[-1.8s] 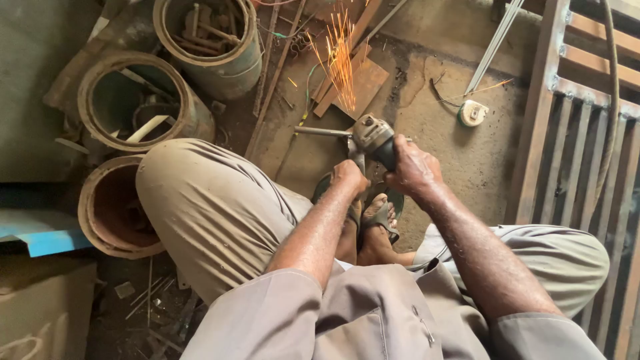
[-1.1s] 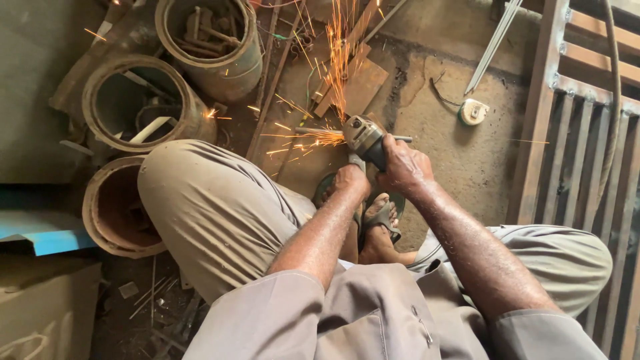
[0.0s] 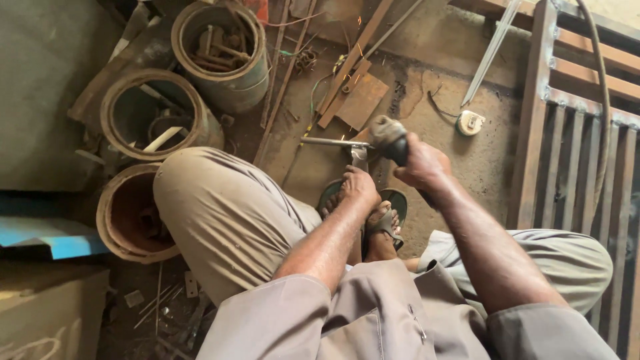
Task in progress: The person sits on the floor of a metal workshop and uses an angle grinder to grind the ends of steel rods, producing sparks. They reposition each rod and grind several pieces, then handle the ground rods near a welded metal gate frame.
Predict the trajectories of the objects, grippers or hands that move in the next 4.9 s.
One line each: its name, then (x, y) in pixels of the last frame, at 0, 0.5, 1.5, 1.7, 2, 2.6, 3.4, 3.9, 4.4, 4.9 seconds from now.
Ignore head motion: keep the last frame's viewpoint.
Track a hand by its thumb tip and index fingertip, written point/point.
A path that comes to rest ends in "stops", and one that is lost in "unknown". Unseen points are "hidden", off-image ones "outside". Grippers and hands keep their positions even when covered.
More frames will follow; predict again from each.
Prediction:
angle grinder: (396, 148) (444, 174) (423, 173) (409, 179) (395, 172) (394, 160) (390, 154) (388, 153) (391, 164) (401, 156)
steel rod with welded flat tab: (358, 147) (352, 142) (353, 133) (355, 135) (355, 135) (358, 137) (359, 137) (357, 136) (358, 136) (363, 136)
left hand: (376, 191)/(349, 161) (362, 144)/(361, 144) (329, 122)/(325, 128) (329, 126)/(325, 125) (329, 128)/(322, 125) (332, 132)/(325, 128) (331, 137)/(325, 134) stops
right hand: (398, 172)/(409, 142) (428, 182)/(452, 171) (411, 186)/(432, 172) (401, 193)/(420, 168) (390, 188)/(404, 164) (389, 177)/(404, 154) (386, 170)/(402, 145) (382, 168)/(400, 145) (390, 185)/(405, 159) (395, 173)/(412, 151)

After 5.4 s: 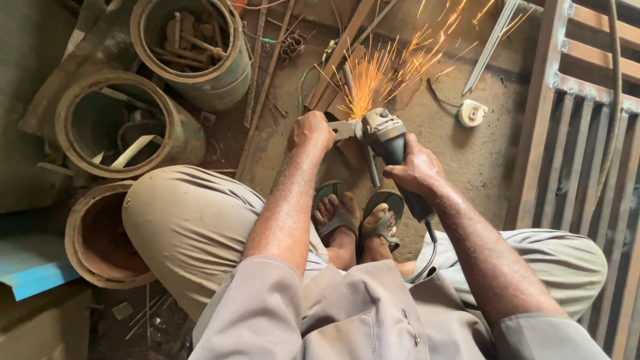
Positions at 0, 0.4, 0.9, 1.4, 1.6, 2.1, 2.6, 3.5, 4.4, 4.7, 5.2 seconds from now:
angle grinder: (393, 152) (395, 153) (394, 149) (397, 147) (398, 148) (403, 131) (386, 116) (392, 131) (392, 143) (391, 147) (389, 148)
left hand: (327, 135)/(323, 128) (331, 135)/(324, 128) (331, 135)/(324, 127) (333, 135)/(326, 127) (333, 136)/(327, 128) (339, 137)/(333, 129) (349, 129)/(343, 120) (346, 119)/(344, 113) (324, 120)/(322, 115) (316, 123)/(313, 118) (313, 125)/(309, 120)
right hand: (387, 172)/(407, 143) (389, 173)/(408, 146) (387, 168)/(408, 139) (391, 167)/(411, 140) (391, 168)/(410, 136) (401, 153)/(417, 123) (391, 144)/(402, 110) (393, 154)/(404, 122) (392, 167)/(406, 135) (390, 173)/(404, 141) (387, 171)/(402, 140)

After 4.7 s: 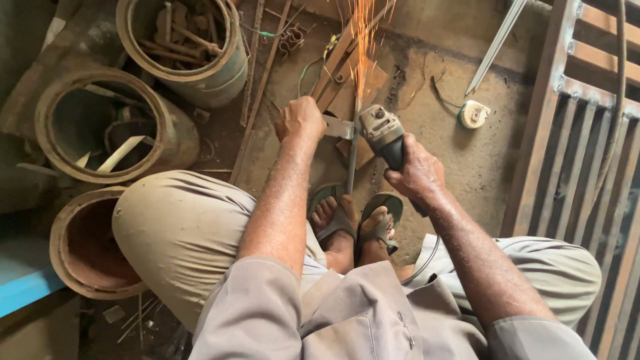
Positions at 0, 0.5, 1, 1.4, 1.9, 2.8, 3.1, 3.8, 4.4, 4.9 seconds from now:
angle grinder: (391, 147) (389, 148) (388, 147) (387, 158) (396, 177) (409, 173) (397, 172) (406, 162) (398, 136) (394, 128)
left hand: (315, 120)/(311, 115) (311, 122)/(307, 116) (309, 121)/(305, 117) (310, 118)/(306, 114) (358, 118)/(352, 110) (355, 116)/(354, 107) (356, 115)/(353, 108) (337, 115)/(338, 109) (350, 112)/(351, 105) (349, 110)/(351, 105)
right hand: (389, 173)/(405, 141) (386, 172)/(402, 140) (386, 171)/(402, 137) (390, 184)/(403, 149) (397, 201)/(407, 169) (405, 194)/(413, 160) (396, 194)/(403, 160) (400, 184)/(415, 150) (403, 164)/(415, 129) (399, 155)/(410, 120)

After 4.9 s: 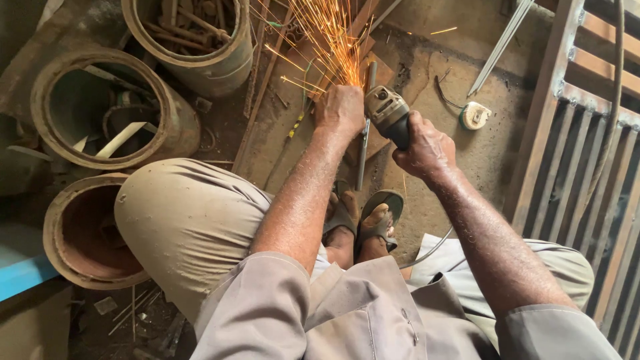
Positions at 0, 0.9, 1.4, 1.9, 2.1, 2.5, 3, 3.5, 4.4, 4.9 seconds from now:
angle grinder: (396, 126) (407, 133) (398, 130) (404, 131) (408, 155) (403, 175) (398, 171) (424, 175) (412, 169) (398, 168)
left hand: (352, 106)/(354, 101) (342, 109)/(342, 103) (344, 110)/(345, 104) (344, 104)/(347, 100) (346, 102)/(348, 98) (377, 109)/(374, 102) (373, 107)/(372, 103) (365, 102)/(366, 99) (336, 102)/(337, 92) (366, 101)/(366, 97)
right hand: (400, 153)/(413, 119) (399, 156)/(417, 123) (399, 156)/(412, 122) (405, 156)/(418, 125) (406, 178)/(420, 145) (401, 196)/(406, 160) (394, 191)/(401, 153) (416, 195)/(428, 167) (404, 190)/(424, 157) (394, 189)/(410, 160)

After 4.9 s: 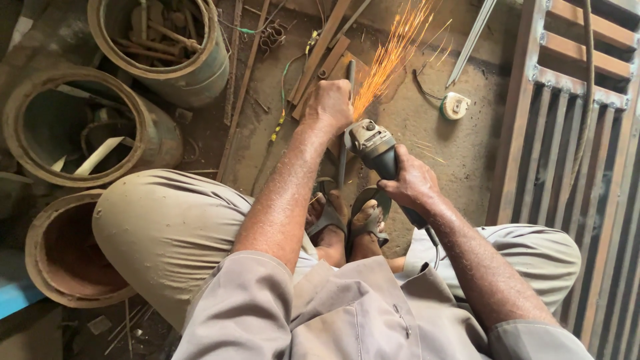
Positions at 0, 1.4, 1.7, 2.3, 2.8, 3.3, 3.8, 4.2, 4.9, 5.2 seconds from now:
angle grinder: (384, 163) (387, 157) (385, 139) (420, 159) (454, 182) (449, 171) (451, 177) (454, 179) (450, 184) (450, 190)
steel rod with welded flat tab: (347, 125) (348, 121) (348, 120) (341, 122) (341, 95) (339, 127) (358, 121) (340, 133) (362, 149) (368, 157)
left hand: (347, 100)/(347, 96) (336, 102)/(335, 98) (335, 104)/(335, 100) (312, 123)/(311, 106) (314, 118)/(303, 104) (342, 140)/(327, 134) (345, 158)/(335, 152) (333, 164)/(326, 160) (351, 146)/(350, 144) (358, 154)/(358, 152)
right hand: (381, 184)/(395, 154) (382, 177)/(399, 147) (381, 160)/(399, 131) (406, 171)/(421, 147) (446, 180)/(448, 175) (443, 171)/(445, 163) (446, 174)/(446, 167) (448, 176)/(449, 171) (444, 181)/(448, 174) (442, 186)/(447, 178)

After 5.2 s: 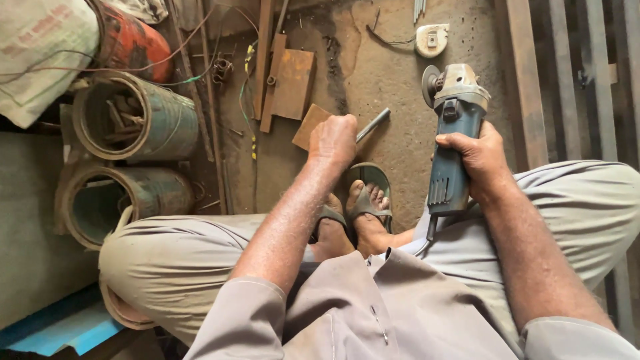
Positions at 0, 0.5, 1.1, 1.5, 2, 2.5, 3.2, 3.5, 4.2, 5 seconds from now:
angle grinder: (456, 138) (447, 139) (452, 141) (449, 139) (431, 129) (432, 126) (435, 128) (433, 128) (419, 135) (407, 143)
steel rod with welded flat tab: (360, 135) (369, 125) (350, 140) (353, 140) (354, 141) (357, 141) (358, 140) (358, 142) (357, 146) (366, 136)
left hand: (348, 136)/(349, 133) (357, 133)/(355, 132) (348, 118)/(342, 112) (345, 126)/(341, 122) (347, 122)/(344, 119) (352, 123)/(347, 120) (350, 119)/(344, 116) (350, 119)/(343, 115) (351, 120)/(344, 115) (361, 126)/(355, 122)
right hand: (441, 138)/(451, 125) (432, 140)/(445, 125) (436, 143)/(451, 129) (431, 150)/(459, 128) (423, 144)/(443, 119) (424, 143)/(444, 113) (428, 144)/(448, 117) (427, 145)/(446, 113) (419, 157)/(433, 120) (413, 167)/(421, 128)

